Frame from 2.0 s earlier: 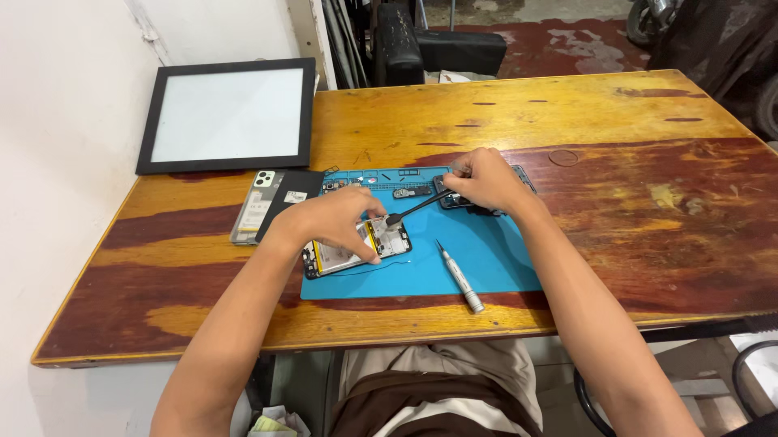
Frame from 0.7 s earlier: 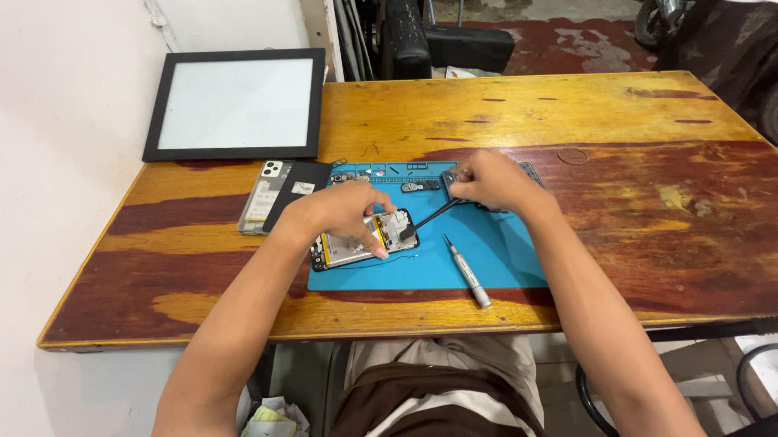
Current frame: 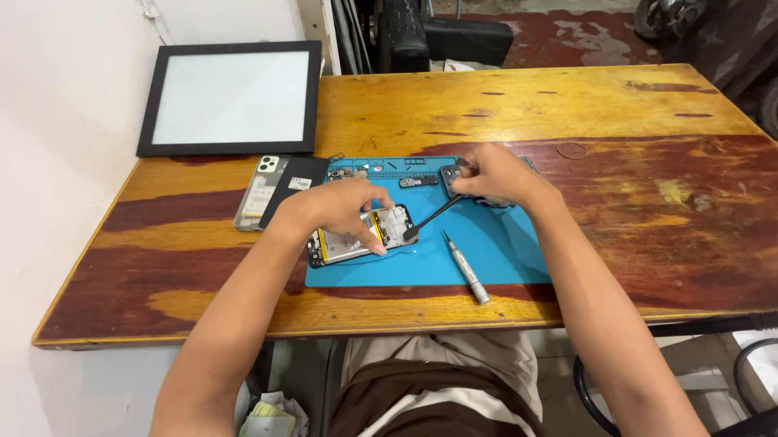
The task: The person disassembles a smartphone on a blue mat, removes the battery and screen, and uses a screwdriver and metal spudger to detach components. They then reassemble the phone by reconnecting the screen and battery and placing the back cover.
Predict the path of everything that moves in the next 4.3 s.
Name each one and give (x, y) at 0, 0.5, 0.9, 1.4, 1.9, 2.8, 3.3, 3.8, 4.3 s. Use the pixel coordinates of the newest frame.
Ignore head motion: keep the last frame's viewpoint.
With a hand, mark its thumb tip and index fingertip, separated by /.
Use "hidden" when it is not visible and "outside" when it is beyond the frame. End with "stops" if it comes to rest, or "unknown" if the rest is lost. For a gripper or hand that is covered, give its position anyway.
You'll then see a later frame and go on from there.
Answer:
black-handled brush: (436, 214) (430, 214) (431, 213) (427, 193) (427, 208) (434, 193) (423, 192) (421, 196) (431, 181)
left hand: (377, 258)/(388, 208) (378, 259)/(393, 232) (382, 259)/(392, 238) (383, 258)/(388, 238) (384, 257)/(386, 236) (385, 255)/(384, 238) (384, 256)/(383, 239) (385, 255)/(383, 238) (385, 259)/(386, 222)
right hand: (460, 186)/(480, 189) (453, 188)/(471, 191) (454, 186)/(473, 191) (449, 171)/(473, 184) (457, 183)/(477, 188) (465, 168)/(481, 171) (444, 169)/(458, 171) (441, 177)/(455, 180) (463, 157)/(488, 172)

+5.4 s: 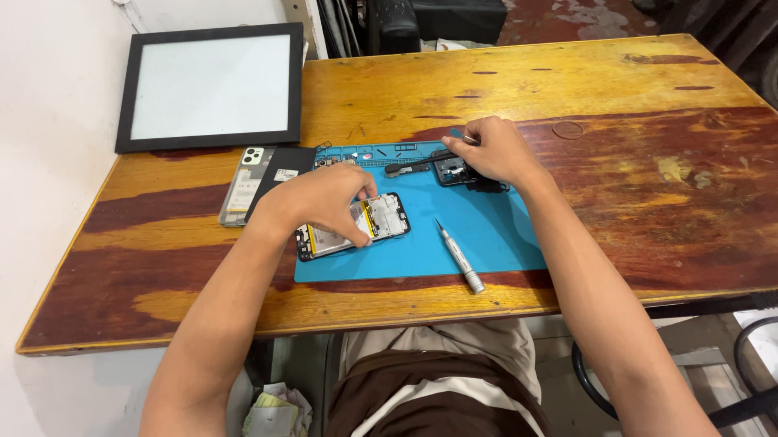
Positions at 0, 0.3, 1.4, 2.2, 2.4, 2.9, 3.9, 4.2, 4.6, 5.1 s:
phone chassis (metal midframe): (353, 226) (353, 226) (353, 227) (351, 229) (352, 229) (352, 231) (356, 231) (355, 228) (368, 184) (363, 177)
white phone battery with yellow edges: (337, 234) (337, 234) (337, 234) (337, 234) (337, 234) (337, 234) (337, 234) (336, 242) (362, 205) (363, 193)
black-handled brush: (419, 163) (419, 163) (418, 163) (416, 170) (421, 178) (419, 178) (420, 178) (421, 178) (424, 175) (423, 182)
left hand: (360, 244)/(368, 196) (360, 243)/(368, 197) (360, 244)/(368, 198) (368, 249)/(379, 209) (368, 249)/(381, 225) (372, 252)/(370, 194) (375, 250)/(374, 196) (374, 249)/(370, 199) (402, 180)/(375, 137) (373, 150)/(383, 132)
right hand: (446, 142)/(474, 159) (446, 143)/(475, 159) (444, 147)/(470, 163) (443, 146)/(461, 153) (445, 146)/(463, 152) (445, 152)/(466, 161) (442, 156)/(459, 160) (442, 157)/(461, 161) (440, 160)/(459, 161) (442, 164)/(457, 164)

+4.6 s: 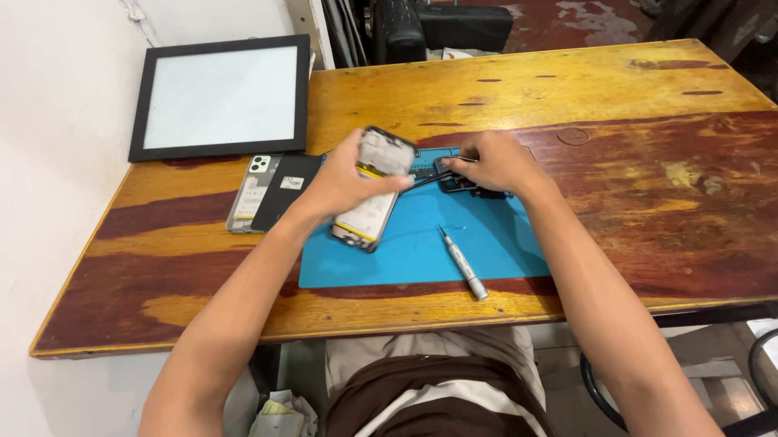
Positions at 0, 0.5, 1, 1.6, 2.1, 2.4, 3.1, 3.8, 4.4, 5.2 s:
phone chassis (metal midframe): (373, 189) (368, 183) (369, 180) (351, 166) (341, 161) (335, 161) (343, 162) stops
white phone battery with yellow edges: (367, 210) (368, 198) (370, 195) (354, 178) (349, 172) (345, 172) (357, 173) (361, 175) (370, 180) (375, 186)
flat metal spudger: hidden hidden (429, 130) (436, 126) (422, 134) (414, 140) (424, 134) (422, 141) (426, 142) (433, 138)
left hand: (406, 184)/(380, 143) (378, 156)/(388, 138) (347, 117)/(399, 134) (303, 114)/(364, 125) (287, 113)/(354, 115) (304, 109)/(347, 119) (314, 109)/(355, 123) (318, 108)/(354, 122) (329, 114)/(358, 125) (351, 124)/(360, 124)
right hand: (445, 165)/(463, 166) (446, 169)/(462, 168) (422, 133)/(423, 132) (446, 107)/(442, 117) (432, 120)/(426, 126) (414, 133)/(415, 137) (440, 110)/(425, 133) (440, 119)/(431, 139) (442, 117)/(433, 138) (453, 109)/(423, 137)

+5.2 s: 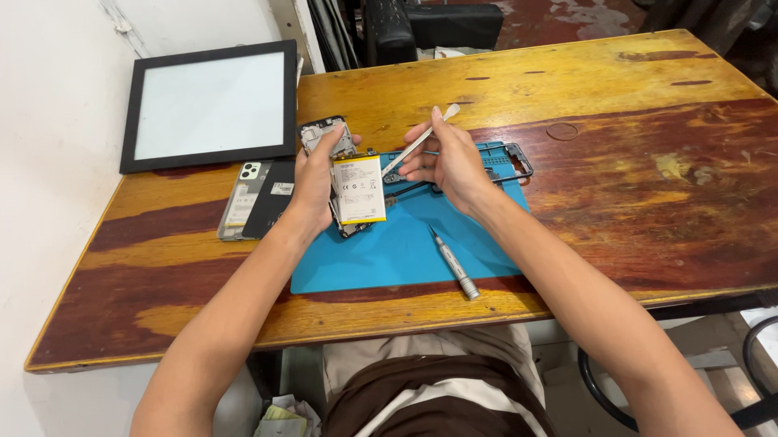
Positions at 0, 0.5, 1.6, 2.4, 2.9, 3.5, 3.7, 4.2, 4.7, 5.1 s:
phone chassis (metal midframe): (333, 170) (333, 171) (341, 176) (346, 173) (352, 174) (362, 159) (366, 157) (374, 135) (381, 121) (390, 122)
white phone battery with yellow edges: (360, 189) (359, 193) (444, 180) (447, 224) stops
flat metal spudger: (421, 140) (428, 146) (501, 124) (465, 148) (432, 157) hidden hidden hidden hidden hidden
left hand: (337, 127)/(347, 127) (349, 133)/(350, 132) (345, 131)/(352, 132) (341, 138)/(372, 143) (317, 120)/(364, 136) (312, 114)/(345, 110) (313, 116)/(345, 110) (309, 106)/(350, 115) (305, 108)/(345, 111) (301, 107)/(360, 112)
right hand: (439, 109)/(410, 138) (387, 159)/(398, 155) (456, 139)/(462, 136) (449, 121)/(451, 153) (398, 144)/(417, 163) (371, 198)/(380, 159) (376, 189)/(388, 165) (389, 169)/(404, 168) (397, 155)/(406, 162) (399, 155)/(414, 143)

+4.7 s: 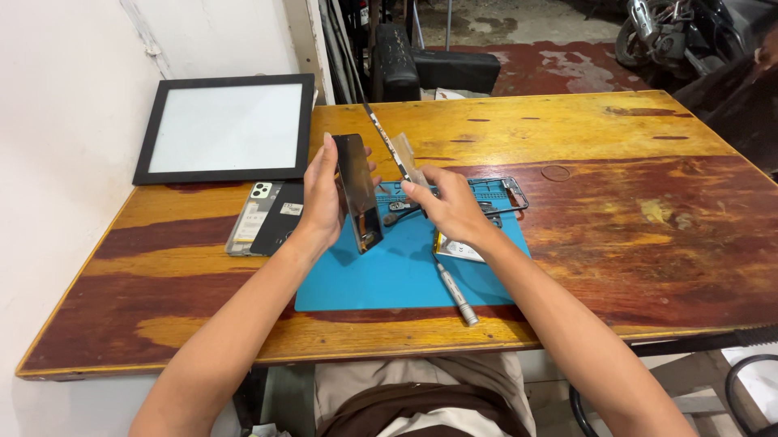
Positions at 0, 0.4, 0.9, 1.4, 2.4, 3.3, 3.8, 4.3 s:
phone chassis (metal midframe): (391, 153) (399, 154) (412, 135) (414, 140) (412, 139) (369, 210) (345, 177) (367, 163)
phone screen panel with orange flex cable: (359, 192) (353, 198) (335, 195) (322, 228) (301, 222) stops
flat metal spudger: hidden hidden hidden (453, 232) (451, 235) (423, 222) (431, 235) (445, 186)
left hand: (325, 137)/(359, 142) (321, 136)/(373, 143) (316, 134)/(358, 154) (325, 175)/(320, 181) (307, 180)/(300, 183) (317, 137)/(374, 142) (269, 134)/(315, 135) (291, 134)/(344, 147)
right hand: (405, 185)/(412, 192) (406, 185)/(419, 174) (424, 164)/(424, 187) (428, 162)/(416, 183) (426, 163)/(415, 187) (393, 182)/(391, 213) (396, 184)/(387, 196) (412, 165)/(423, 182)

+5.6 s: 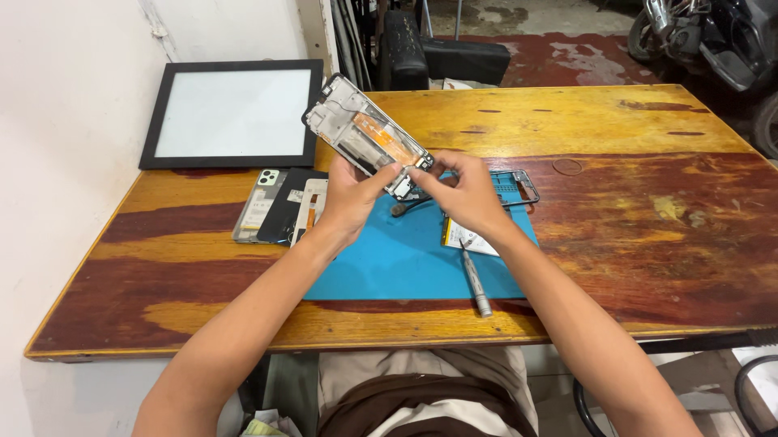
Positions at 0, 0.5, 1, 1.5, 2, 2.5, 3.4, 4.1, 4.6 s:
flat metal spudger: (463, 231) (471, 168) (474, 165) (472, 168) (472, 169) (465, 169) (461, 174) stops
left hand: (396, 166)/(388, 146) (404, 177)/(391, 151) (404, 175)/(389, 146) (399, 171)/(375, 137) (397, 172)/(375, 138) (404, 165)/(377, 133) (403, 164)/(366, 122) stops
right hand: (415, 174)/(418, 178) (436, 159)/(429, 163) (437, 158)/(431, 159) (428, 167)/(422, 160) (425, 171)/(419, 157) (418, 180)/(415, 174) (416, 183)/(413, 175) stops

